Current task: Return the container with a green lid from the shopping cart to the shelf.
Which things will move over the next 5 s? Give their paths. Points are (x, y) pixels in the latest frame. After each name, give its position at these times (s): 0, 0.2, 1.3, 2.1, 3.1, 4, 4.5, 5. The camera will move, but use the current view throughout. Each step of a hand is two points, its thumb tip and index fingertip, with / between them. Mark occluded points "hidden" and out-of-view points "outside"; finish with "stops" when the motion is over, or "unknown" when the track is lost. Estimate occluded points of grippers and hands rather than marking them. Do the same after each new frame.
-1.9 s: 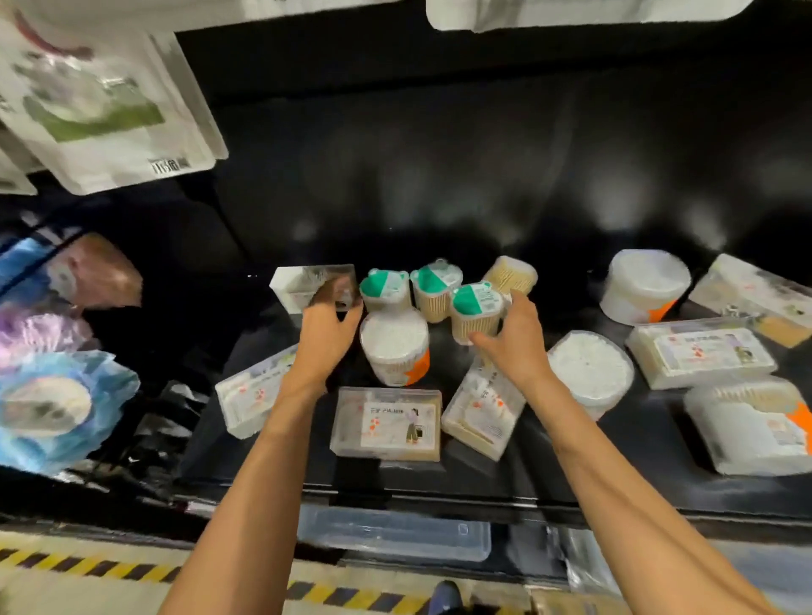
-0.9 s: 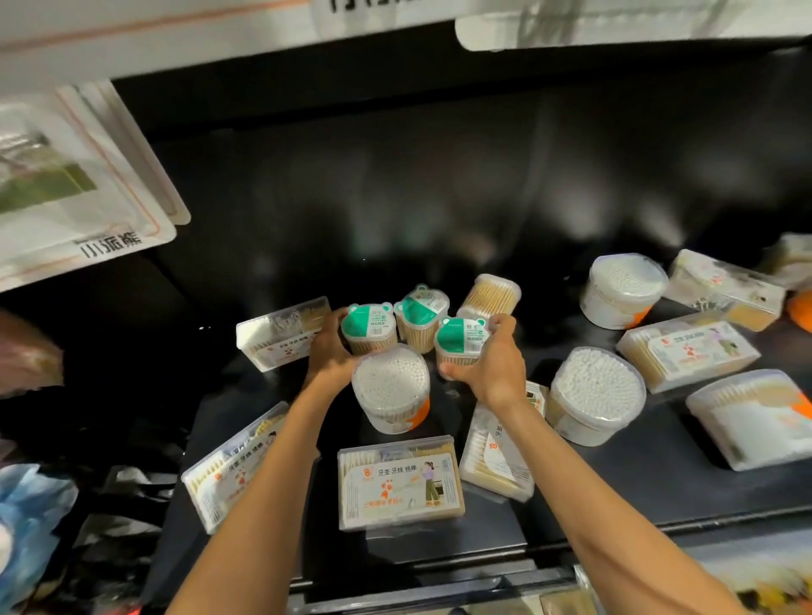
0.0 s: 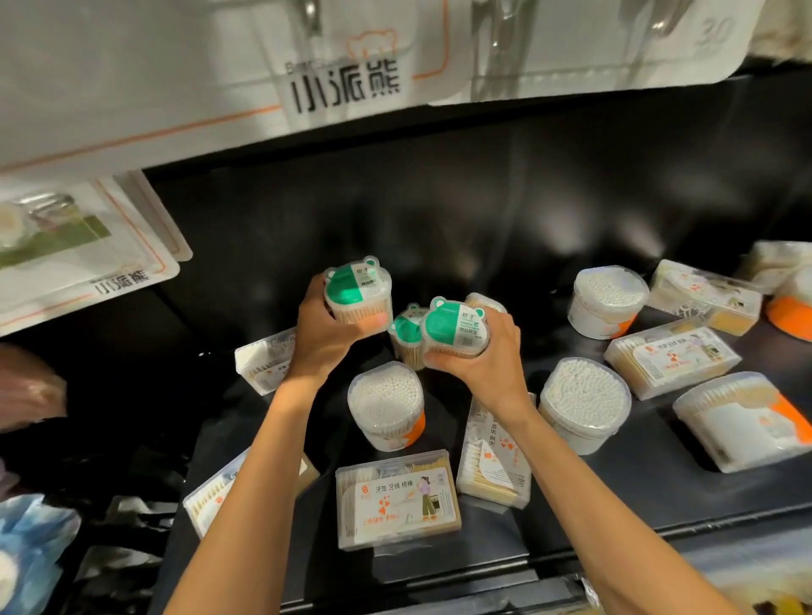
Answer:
green-lidded bear-shaped swab container: (359, 293) (405, 279) hidden hidden outside outside outside outside
green-lidded bear-shaped swab container: (454, 331) (505, 315) hidden hidden hidden outside outside outside
left hand: (384, 319)/(349, 276) (424, 313)/(415, 276) unknown
right hand: (423, 359)/(457, 315) (470, 345)/(513, 299) unknown

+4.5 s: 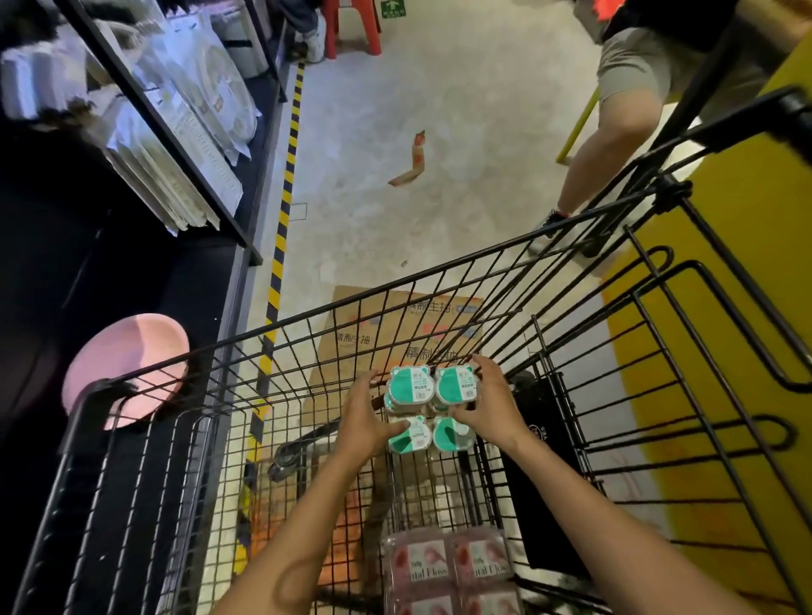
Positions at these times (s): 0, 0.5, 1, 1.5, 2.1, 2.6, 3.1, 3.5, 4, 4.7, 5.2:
left hand: (410, 426)/(378, 372) (311, 518)/(284, 454) unknown
right hand: (451, 416)/(474, 356) (368, 536)/(373, 457) unknown

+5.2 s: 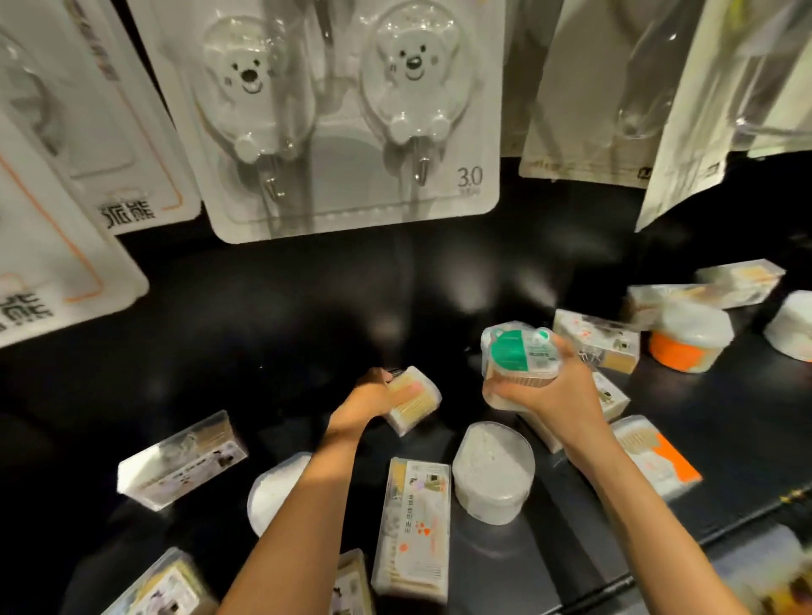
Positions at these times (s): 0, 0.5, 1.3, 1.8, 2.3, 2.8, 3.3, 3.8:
green-lidded bear-shaped swab container: (523, 364) (535, 369) (572, 404) outside hidden hidden hidden outside
green-lidded bear-shaped swab container: (409, 399) (418, 407) (460, 408) (765, 536) outside hidden hidden outside
left hand: (411, 390)/(393, 388) (437, 409)/(405, 396) (479, 438)/(445, 386) (753, 587)/(718, 476) outside unknown
right hand: (487, 389)/(522, 345) (500, 393)/(529, 349) (531, 440)/(554, 379) outside unknown

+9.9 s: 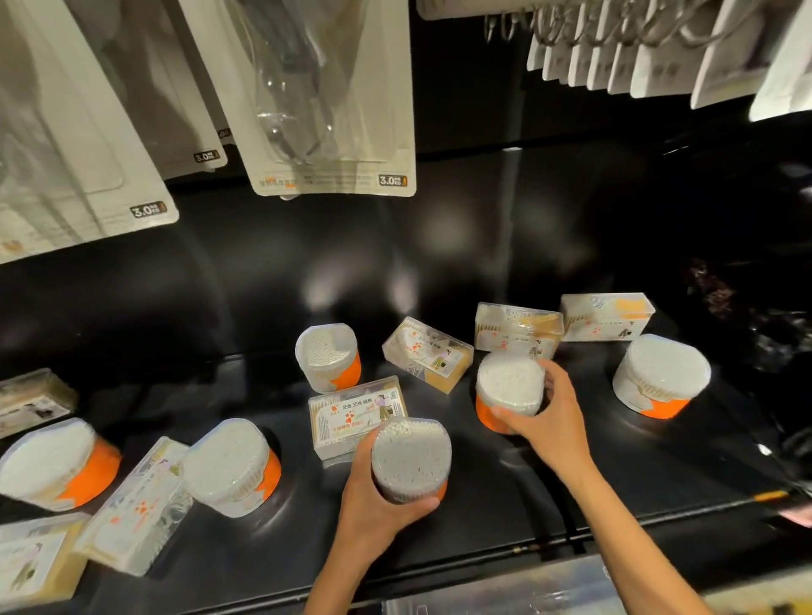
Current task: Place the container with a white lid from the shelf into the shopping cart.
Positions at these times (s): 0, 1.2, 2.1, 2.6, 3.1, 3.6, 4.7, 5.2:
white-lidded swab tub with orange label: (411, 462) (416, 481) (416, 473) (504, 463) outside outside outside outside
white-lidded swab tub with orange label: (510, 391) (504, 459) (503, 458) (657, 513) outside hidden outside outside
left hand: (444, 504)/(393, 426) (439, 522)/(408, 434) (447, 519)/(402, 439) (530, 523)/(509, 437) outside unknown
right hand: (491, 411)/(533, 360) (497, 504)/(506, 416) (482, 503)/(484, 440) (610, 560)/(673, 467) unknown

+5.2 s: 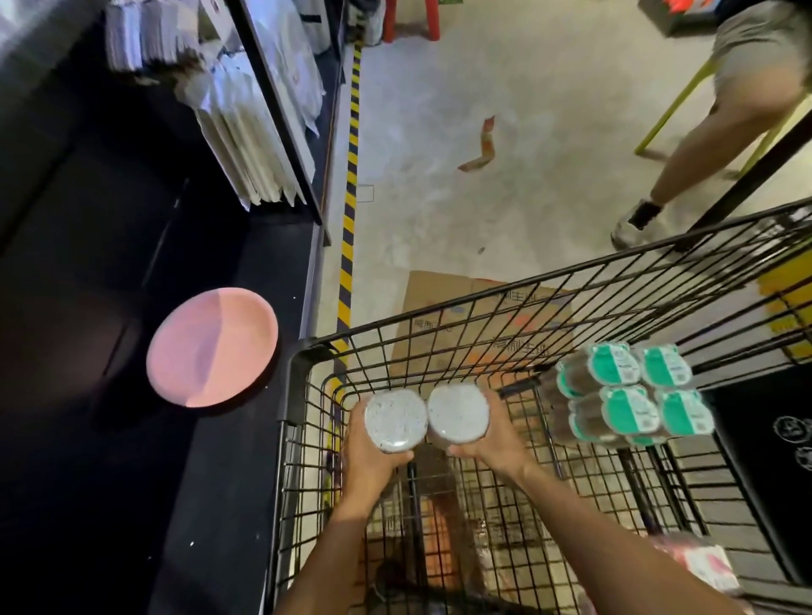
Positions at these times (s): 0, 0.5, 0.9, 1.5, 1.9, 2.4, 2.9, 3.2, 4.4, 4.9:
left hand: (417, 462)/(381, 406) (415, 462)/(359, 402) (409, 504)/(354, 434) unknown
right hand: (449, 461)/(469, 393) (458, 452)/(499, 384) (477, 464)/(481, 403) unknown

